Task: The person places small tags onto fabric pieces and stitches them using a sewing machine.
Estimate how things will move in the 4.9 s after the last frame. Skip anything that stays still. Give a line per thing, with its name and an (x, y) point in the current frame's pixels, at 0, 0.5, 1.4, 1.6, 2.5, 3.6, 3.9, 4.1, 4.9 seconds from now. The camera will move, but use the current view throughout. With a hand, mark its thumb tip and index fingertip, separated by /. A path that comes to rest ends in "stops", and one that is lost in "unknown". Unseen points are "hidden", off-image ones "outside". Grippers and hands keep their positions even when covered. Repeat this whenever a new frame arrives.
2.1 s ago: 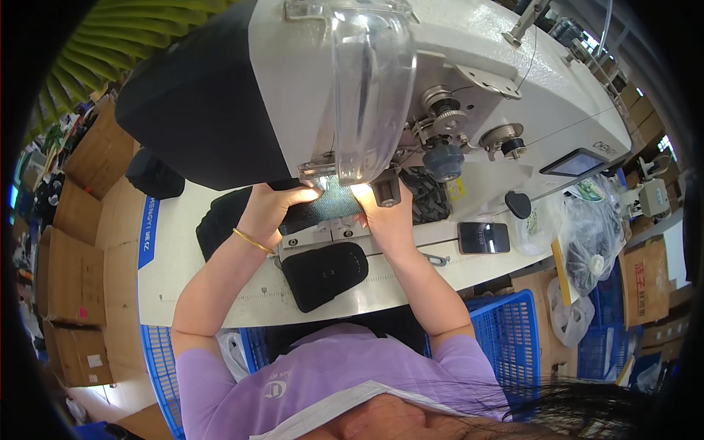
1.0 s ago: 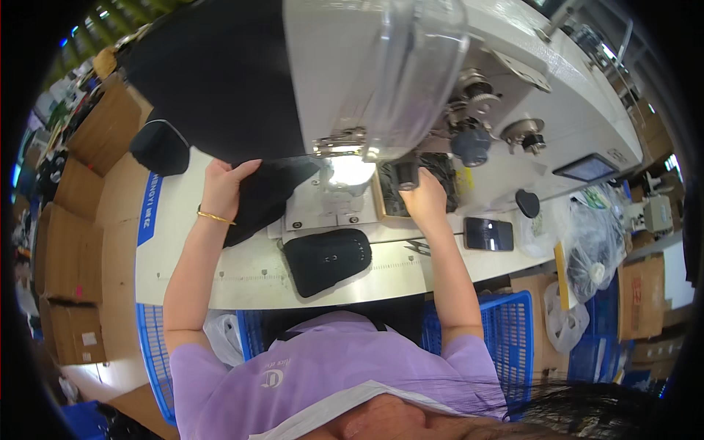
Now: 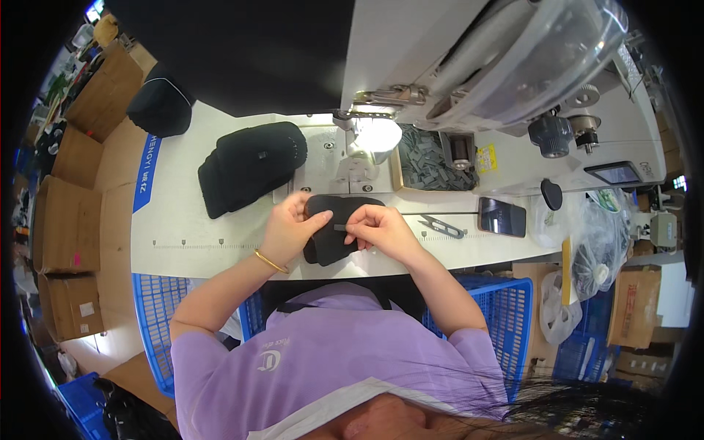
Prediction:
black mesh fabric piece: (341, 223) (345, 227) (353, 198) (355, 197) (356, 196) (355, 153) (352, 150) (353, 151) (360, 188)
small gray tag: (341, 228) (344, 234) (345, 212) (346, 214) (347, 203) (355, 131) (350, 130) (350, 143) (352, 199)
left hand: (329, 212)/(325, 200) (342, 229)/(344, 222) (347, 221)/(346, 205) (348, 221)/(348, 208) (338, 207)/(339, 197) (344, 134)/(348, 123) (342, 132)/(343, 119) (335, 126)/(340, 119) (352, 206)/(352, 181)
right hand: (350, 227)/(351, 229) (356, 233)/(358, 236) (377, 215)/(386, 209) (361, 218)/(368, 216) (386, 201)/(384, 199) (398, 141)/(396, 141) (400, 143)/(396, 143) (397, 148)/(395, 146) (385, 201)/(382, 195)

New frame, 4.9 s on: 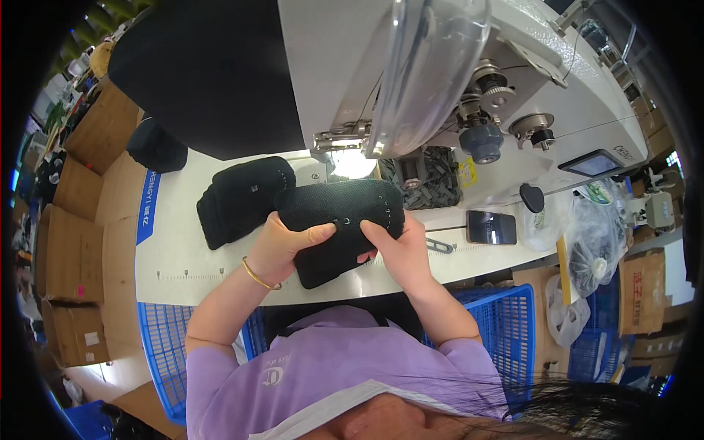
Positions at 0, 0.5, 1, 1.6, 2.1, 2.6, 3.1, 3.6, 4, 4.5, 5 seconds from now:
black mesh fabric piece: (341, 213) (331, 204) (336, 182) (330, 182) (325, 176) (232, 186) (240, 182) stops
black mesh fabric piece: (330, 265) (330, 265) (330, 265) (330, 265) (330, 265) (330, 265) (313, 259) (323, 246) (320, 240) (333, 224) (327, 221)
small gray tag: (338, 224) (335, 211) (332, 162) hidden hidden (248, 177) stops
small gray tag: hidden hidden hidden hidden hidden hidden (359, 231) (329, 247) (325, 249) (337, 232) (333, 233)
left hand: (334, 231)/(333, 207) (327, 216)/(325, 199) (321, 169)/(324, 152) (321, 167)/(321, 147) (254, 138)/(266, 135) (222, 169)/(210, 158) (322, 248)/(309, 232) (319, 249)/(317, 247) (319, 252)/(319, 242) (327, 236)/(327, 220) (326, 230)/(327, 222)
right hand: (365, 223)/(363, 218) (368, 211)/(366, 198) (377, 174)/(371, 152) (375, 175)/(371, 149) (407, 161)/(406, 152) (402, 171)/(407, 167) (376, 210)/(371, 213) (338, 243)/(338, 250) (360, 223)/(374, 204) (374, 214)/(367, 212) (346, 239)/(347, 229)

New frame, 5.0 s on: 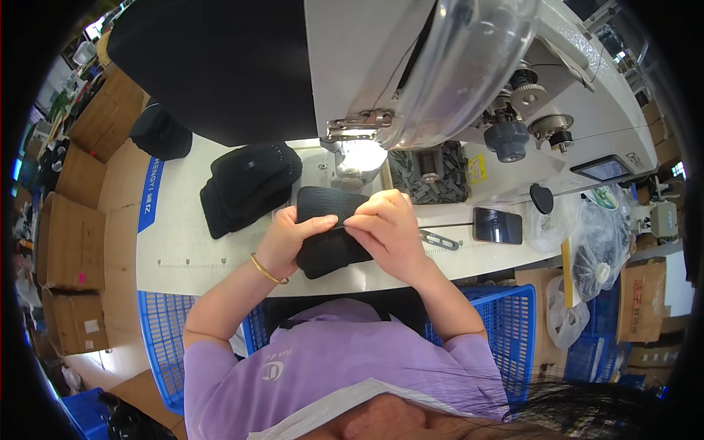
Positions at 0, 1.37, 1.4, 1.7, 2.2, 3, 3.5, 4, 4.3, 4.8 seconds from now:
black mesh fabric piece: (338, 214) (348, 177) (348, 176) (345, 174) (344, 172) (349, 197) (339, 184) (341, 170) stops
small gray tag: (340, 225) (346, 160) (345, 161) (343, 154) (344, 172) (345, 206) (343, 186) (343, 153) hidden hidden
left hand: (333, 222)/(334, 214) (334, 167)/(335, 154) (334, 164)/(336, 151) (332, 159)/(333, 139) (326, 150)/(331, 148) (340, 208)/(341, 192) (335, 189)/(329, 169) (331, 158)/(329, 151) (330, 155)/(329, 149) (278, 131)/(299, 132)
right hand: (353, 232)/(354, 222) (386, 156)/(388, 152) (389, 153)/(390, 149) (389, 150)/(386, 143) (389, 146)/(387, 142) (379, 193)/(381, 186) (378, 181)/(379, 167) (383, 157)/(381, 155) (377, 149)/(379, 154) (410, 151)/(408, 148)

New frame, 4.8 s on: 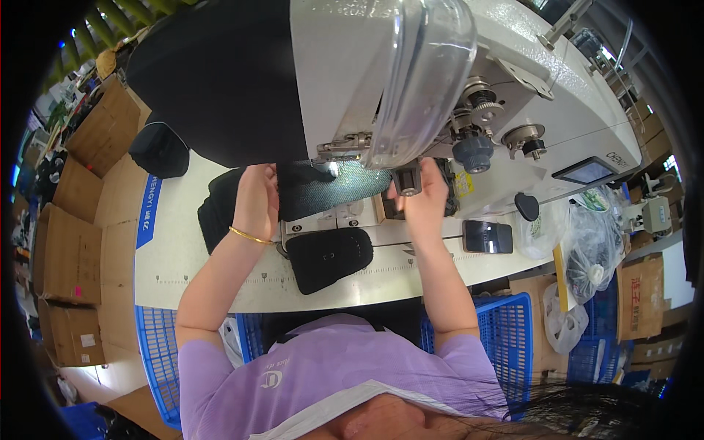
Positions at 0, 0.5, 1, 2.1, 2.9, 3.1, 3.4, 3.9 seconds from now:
black mesh fabric piece: (332, 187) (264, 187) (231, 187) stops
black mesh fabric piece: (331, 258) (331, 258) (327, 258) (326, 248) (339, 229) (335, 196) (339, 191) (341, 188)
small gray tag: hidden hidden hidden (327, 255) (333, 239) (333, 195) (334, 175) (330, 170)
left hand: (272, 151)/(291, 151) (246, 169)/(242, 152) (323, 259)/(308, 234) (322, 257)/(321, 252) (325, 241)/(324, 227) (326, 198)/(326, 185) (327, 179)/(325, 164) (316, 176)/(320, 159)
right hand: (398, 167)/(395, 165) (396, 190)/(400, 187) (399, 188)/(405, 187) (333, 255)/(335, 248) (367, 227)/(364, 217) (373, 184)/(374, 179) (378, 169)/(380, 166) (375, 166)/(374, 165)

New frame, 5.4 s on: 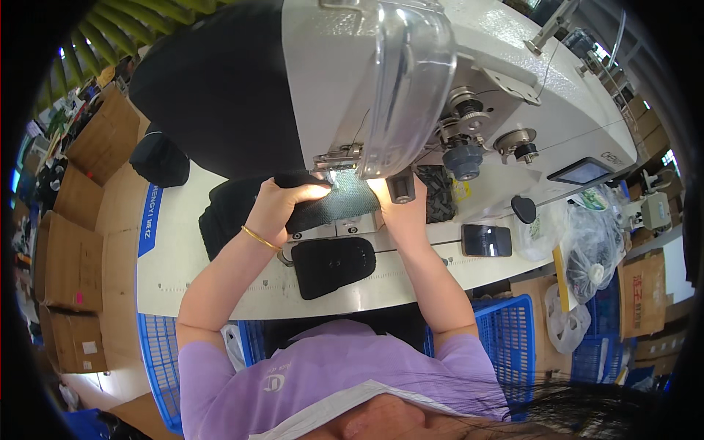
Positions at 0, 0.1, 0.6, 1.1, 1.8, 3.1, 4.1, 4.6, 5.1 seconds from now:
black mesh fabric piece: (333, 200) (334, 197) (336, 197) (331, 196) (257, 203) (237, 200) stops
black mesh fabric piece: (333, 265) (333, 265) (333, 265) (333, 265) (333, 265) (335, 261) (330, 250) (336, 242) (337, 202)
small gray tag: (334, 185) (333, 179) hidden hidden (261, 202) (269, 200) hidden hidden hidden
small gray tag: hidden hidden hidden hidden hidden hidden (333, 259) (330, 249) (335, 192)
left hand: (321, 190)/(323, 176) (319, 189)/(322, 174) (319, 188)/(321, 169) (279, 160)/(297, 159) (226, 177)/(217, 164) (321, 261)/(318, 247) (327, 263)/(326, 256) (322, 252)/(320, 236) (326, 196)/(324, 184)
right hand: (375, 176)/(376, 175) (373, 172)/(374, 173) (374, 169)/(372, 171) (383, 167)/(382, 170) (401, 187)/(407, 177) (417, 191)/(417, 191) (339, 264)/(338, 261) (366, 241)/(363, 227) (376, 184)/(375, 176)

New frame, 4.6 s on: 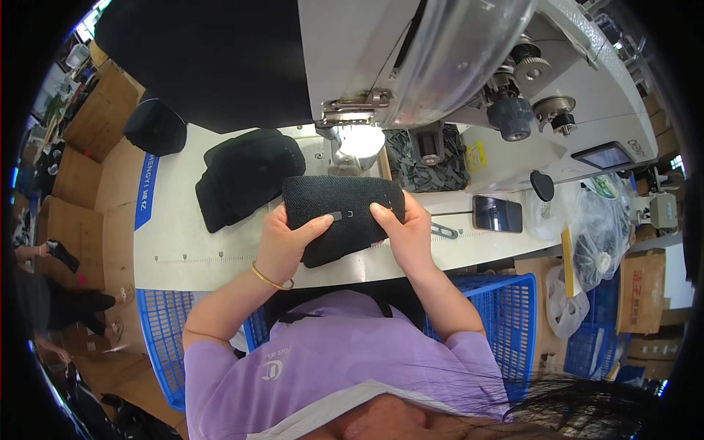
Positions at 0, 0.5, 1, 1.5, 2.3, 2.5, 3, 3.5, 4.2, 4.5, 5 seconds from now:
black mesh fabric piece: (343, 209) (345, 164) (341, 158) (342, 155) (347, 181) (345, 182) (336, 163) (334, 160) (330, 157) (335, 156) (262, 162)
small gray tag: (336, 216) (342, 154) (338, 140) (341, 157) (345, 186) (347, 186) (341, 142) hidden hidden hidden (258, 157)
left hand: (327, 220)/(325, 202) (332, 157)/(331, 145) (328, 143)/(329, 139) (321, 141)/(323, 135) (339, 188)/(338, 169) (338, 191)/(338, 170) (327, 150)/(326, 137) (326, 146)/(326, 136) (289, 122)/(306, 123) (290, 115)/(304, 114) (235, 156)/(224, 140)
right hand: (375, 209)/(372, 193) (388, 147)/(386, 139) (386, 136)/(385, 126) (387, 132)/(386, 131) (376, 180)/(377, 172) (374, 180)/(375, 174) (378, 141)/(382, 135) (371, 137)/(376, 137) (374, 141)/(375, 142) (429, 133)/(419, 131) (414, 160)/(421, 158)

